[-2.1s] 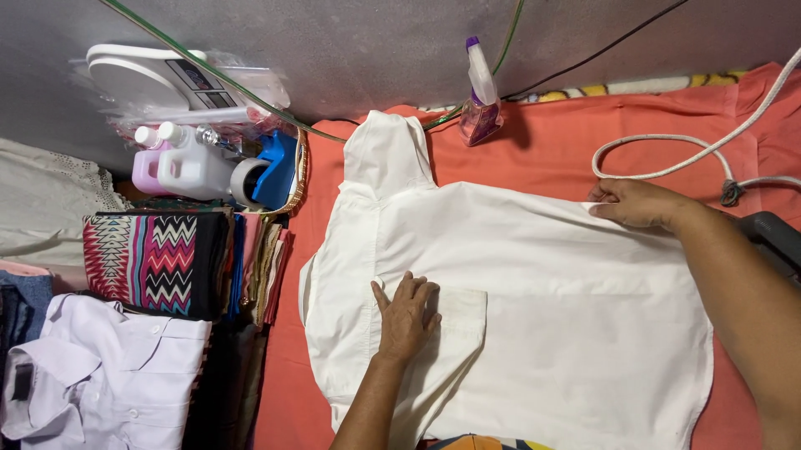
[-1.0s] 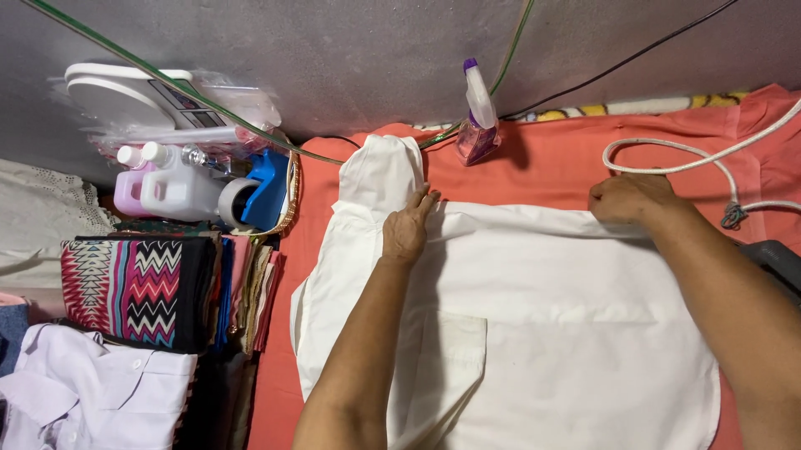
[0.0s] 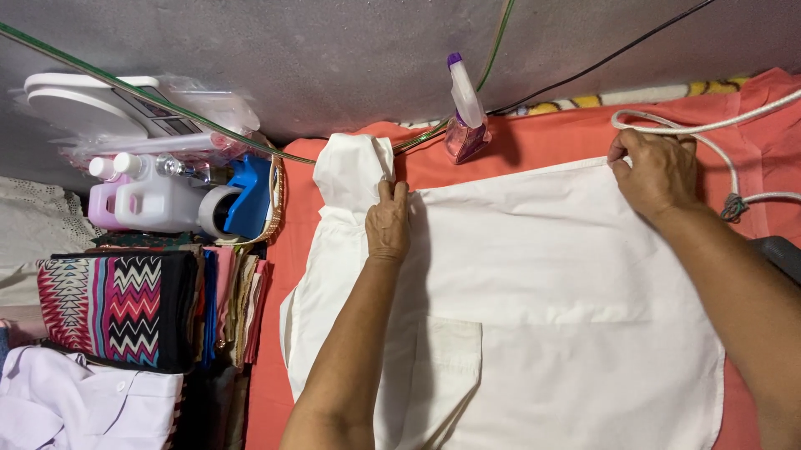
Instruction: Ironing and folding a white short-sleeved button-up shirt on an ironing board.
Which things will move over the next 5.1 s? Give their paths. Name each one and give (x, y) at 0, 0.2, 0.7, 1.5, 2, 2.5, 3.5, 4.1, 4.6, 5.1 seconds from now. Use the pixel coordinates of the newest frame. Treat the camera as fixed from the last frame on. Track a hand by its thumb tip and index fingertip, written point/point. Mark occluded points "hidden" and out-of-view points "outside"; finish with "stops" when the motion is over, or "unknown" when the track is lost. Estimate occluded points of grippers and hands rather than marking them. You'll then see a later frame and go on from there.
white button-up shirt: (507, 319) (506, 319) (501, 314) (501, 314) (494, 316) (492, 288) (510, 296) (512, 298) (510, 309) (507, 309)
grey corded clothes iron: (778, 262) (778, 262) (745, 274) outside outside outside outside outside (338, 446) (324, 448)
left hand: (404, 204)/(402, 191) (440, 231)/(443, 203) (488, 303)/(489, 261) (441, 446)/(470, 430) outside (336, 435)/(318, 429) (314, 401)/(324, 393) (313, 357)/(306, 346) (304, 354)/(300, 349) (329, 418)/(319, 437)
right hand: (610, 165)/(614, 161) (577, 197)/(585, 181) (735, 254)/(756, 249) (671, 404)/(736, 407) outside outside (396, 438)/(415, 424) (368, 409)/(392, 395) (347, 415)/(367, 392) (334, 426)/(348, 399)

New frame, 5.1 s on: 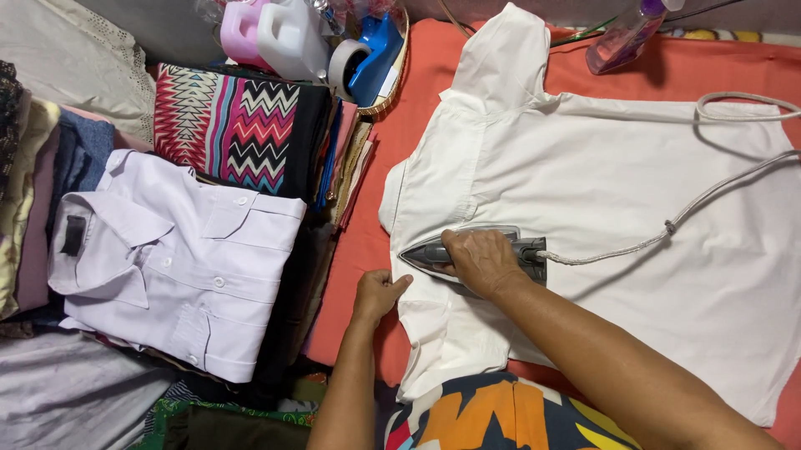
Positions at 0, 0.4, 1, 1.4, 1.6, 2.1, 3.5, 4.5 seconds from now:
white button-up shirt: (588, 225) (589, 226) (585, 232) (584, 231) (586, 228) (585, 229) (586, 252) (609, 218)
grey corded clothes iron: (469, 255) (461, 252) (468, 279) (469, 273) (480, 256) (511, 249) (527, 163) (531, 160)
left hand: (410, 278)/(397, 294) (411, 292)/(401, 304) (411, 313)/(391, 321) (411, 317)/(385, 320) (412, 314)/(390, 309) (394, 214)/(388, 208) (456, 98)/(446, 115) (540, 39)/(557, 30)
right hand: (439, 269)/(457, 247) (430, 269)/(448, 247) (449, 291)/(455, 276) (449, 284)/(458, 266) (454, 269)/(470, 253) (484, 258)/(504, 245) (494, 160)/(520, 148) (497, 161)/(524, 147)

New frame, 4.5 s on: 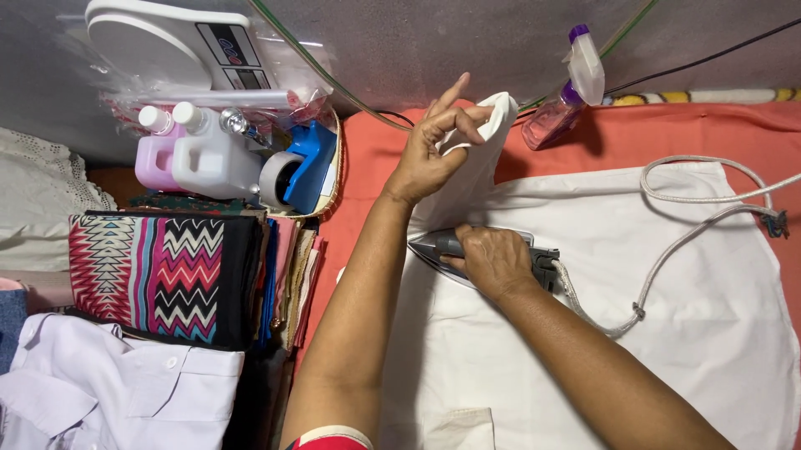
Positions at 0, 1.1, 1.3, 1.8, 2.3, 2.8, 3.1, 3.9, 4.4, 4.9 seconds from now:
white button-up shirt: (563, 325) (556, 319) (548, 315) (543, 313) (538, 312) (536, 311) (534, 308) (534, 308) (537, 307) (544, 312)
grey corded clothes iron: (478, 256) (478, 244) (475, 237) (447, 231) (435, 229) (426, 224) (421, 233) (413, 248) (446, 240) (482, 263)
left hand: (461, 151)/(474, 148) (410, 190)/(424, 180) (371, 217)/(367, 214) (365, 222)/(362, 229) (362, 226)/(359, 231) (352, 256)/(347, 263) (349, 255)/(347, 260) (332, 265)/(328, 267) (339, 266)/(334, 264) (396, 271)/(389, 253)
right hand: (444, 261)/(469, 243) (444, 241)/(471, 225) (436, 236)/(462, 220) (410, 231)/(431, 212) (398, 232)/(419, 211) (393, 236)/(410, 216) (390, 247)/(403, 221) (382, 269)/(397, 242) (410, 252)/(429, 231) (448, 264)/(473, 244)

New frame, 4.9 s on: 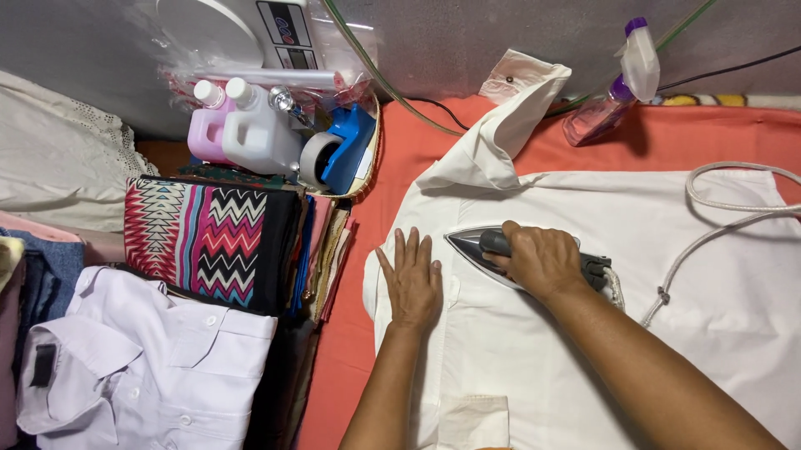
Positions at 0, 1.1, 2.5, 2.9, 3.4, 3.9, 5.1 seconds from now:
grey corded clothes iron: (523, 259) (600, 214) (537, 230) (531, 251) (560, 260) (608, 266) outside
left hand: (432, 260)/(427, 242) (463, 211)/(470, 178) (419, 193)/(411, 186) (429, 227)/(427, 209) (440, 250)/(433, 217) (480, 260)/(461, 225) (479, 264)/(460, 222)
right hand: (488, 257)/(514, 239) (556, 210)/(589, 190) (501, 242)/(518, 223) (501, 266)/(515, 242) (521, 264)/(545, 245) (567, 253)/(597, 242) (763, 227)/outside

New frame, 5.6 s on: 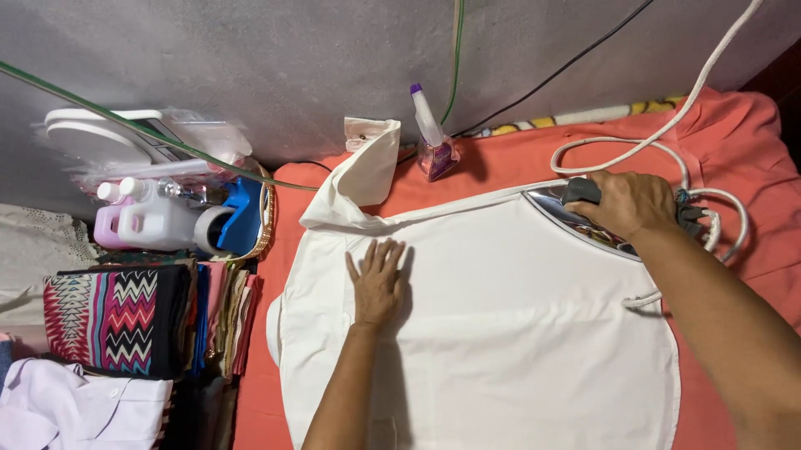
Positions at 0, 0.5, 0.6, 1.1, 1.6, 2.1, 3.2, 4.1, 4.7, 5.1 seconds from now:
grey corded clothes iron: (601, 216) (570, 209) (563, 206) (611, 212) (640, 212) (603, 205) (537, 209) (508, 224) (453, 223) (444, 224)
left hand: (398, 275)/(396, 241) (422, 245)/(403, 205) (425, 245)/(408, 205) (454, 210)/(460, 195) (488, 192)/(484, 184) (476, 190)/(483, 187) (401, 197)/(404, 191) (364, 196)/(368, 202) (378, 191)/(385, 180) (368, 256)/(340, 229)
right hand: (565, 216)/(591, 182) (537, 210)/(560, 183) (527, 211)/(549, 189) (572, 214)/(601, 180) (605, 206)/(646, 189) (568, 204)/(601, 183) (499, 214)/(525, 195) (473, 217)/(500, 206) (417, 223)/(437, 209) (411, 229)/(431, 214)

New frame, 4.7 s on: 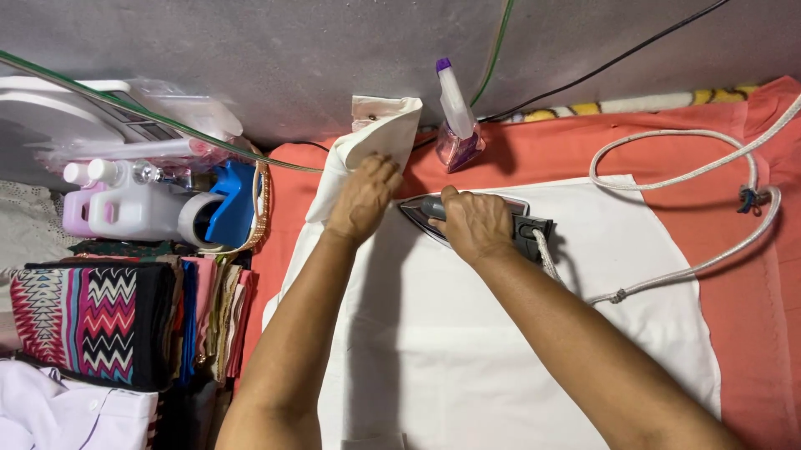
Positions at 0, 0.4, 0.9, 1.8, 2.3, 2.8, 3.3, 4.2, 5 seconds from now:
white button-up shirt: (494, 331) (485, 327) (485, 327) (479, 331) (479, 334) stops
grey corded clothes iron: (473, 225) (462, 226) (436, 231) (400, 243) (401, 271) (400, 290) (406, 281) (429, 316) (559, 281)
left hand: (390, 185)/(398, 173) (375, 254)/(345, 223) (329, 244)/(302, 228) (299, 236)/(302, 238) (297, 236)/(300, 237) (298, 237)/(301, 238) (301, 272)/(302, 266) (324, 316)/(309, 290) (374, 329)/(350, 298)
right hand: (432, 223)/(455, 208) (425, 229)/(448, 214) (405, 244)/(418, 218) (369, 262)/(379, 238) (381, 295)/(378, 268) (377, 315)/(377, 289) (377, 303)/(382, 275) (399, 335)/(415, 309) (516, 270)/(551, 258)

